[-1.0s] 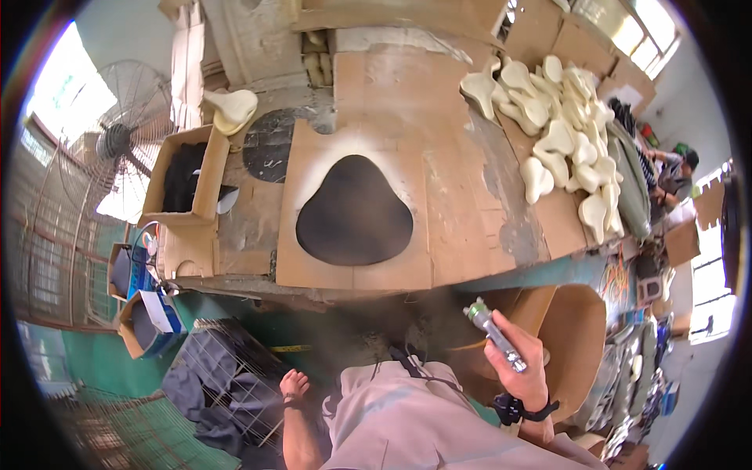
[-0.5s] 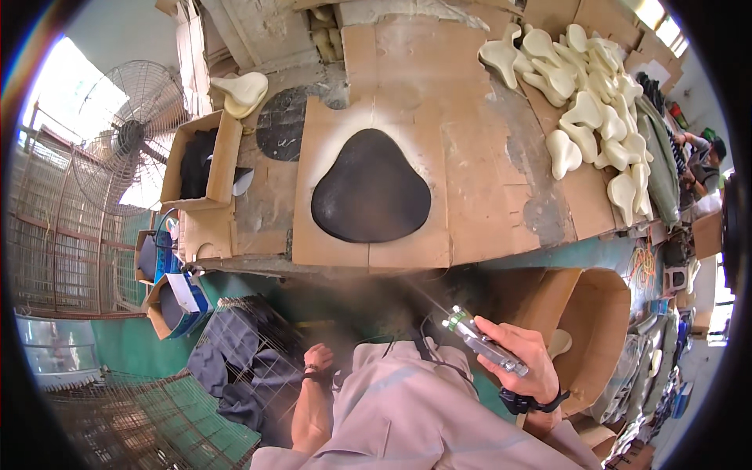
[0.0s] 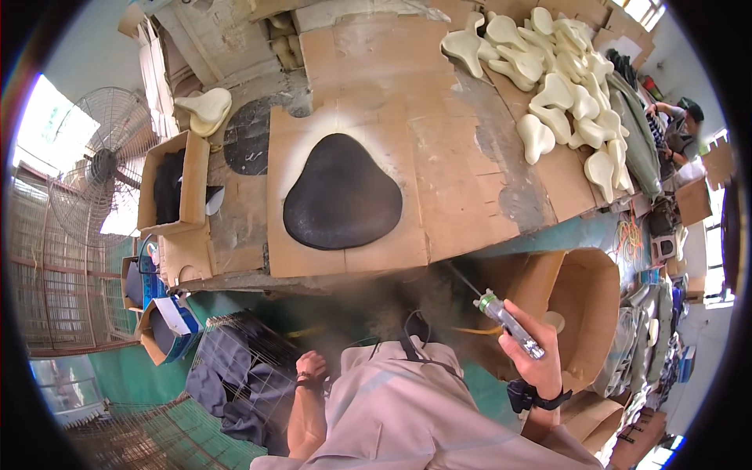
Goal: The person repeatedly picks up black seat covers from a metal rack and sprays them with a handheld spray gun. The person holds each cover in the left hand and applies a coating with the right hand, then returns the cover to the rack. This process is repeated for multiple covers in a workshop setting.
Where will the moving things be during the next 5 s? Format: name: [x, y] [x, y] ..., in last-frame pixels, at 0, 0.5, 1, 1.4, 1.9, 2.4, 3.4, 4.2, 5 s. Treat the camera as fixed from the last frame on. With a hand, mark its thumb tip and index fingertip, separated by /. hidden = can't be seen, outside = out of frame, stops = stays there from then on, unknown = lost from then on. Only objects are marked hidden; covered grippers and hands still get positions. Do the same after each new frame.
metal spray gun: [509, 325] [461, 306] [411, 312] [446, 322] [480, 322] [476, 332] [477, 332] [499, 319] [431, 334]
black seat cover: [342, 196] [342, 196] [342, 196] [342, 196] [342, 196] [342, 196] [342, 196] [333, 196] [227, 323]
left hand: [312, 354]/[315, 350] [305, 316]/[304, 309] [440, 365]/[464, 352] [432, 365]/[455, 349] [308, 328]/[305, 319] [319, 360]/[322, 362] [308, 243]/[301, 237] [299, 223]/[297, 224] [215, 347]/[211, 336]
right hand: [504, 338]/[508, 305] [458, 322]/[459, 280] [431, 348]/[425, 302] [452, 341]/[453, 299] [477, 340]/[481, 301] [474, 347]/[476, 309] [476, 349]/[477, 311] [494, 333]/[501, 299] [435, 347]/[424, 320]

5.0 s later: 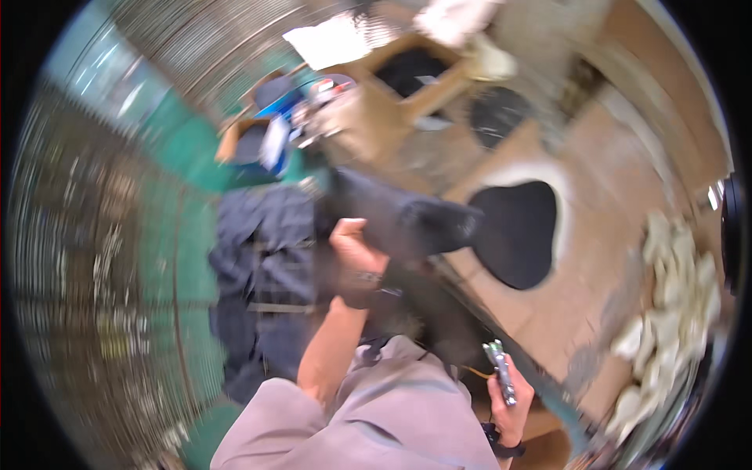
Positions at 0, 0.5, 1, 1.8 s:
metal spray gun: [501, 372] [426, 372] [395, 361] [525, 395]
black seat cover: [399, 219] [242, 282] [276, 294] [276, 294]
left hand: [358, 219]/[365, 209] [236, 294]/[238, 292] [299, 314]/[310, 309] [338, 289]/[334, 291]
right hand: [492, 383]/[507, 359] [424, 381]/[424, 354] [393, 376]/[395, 350] [512, 403]/[537, 386]

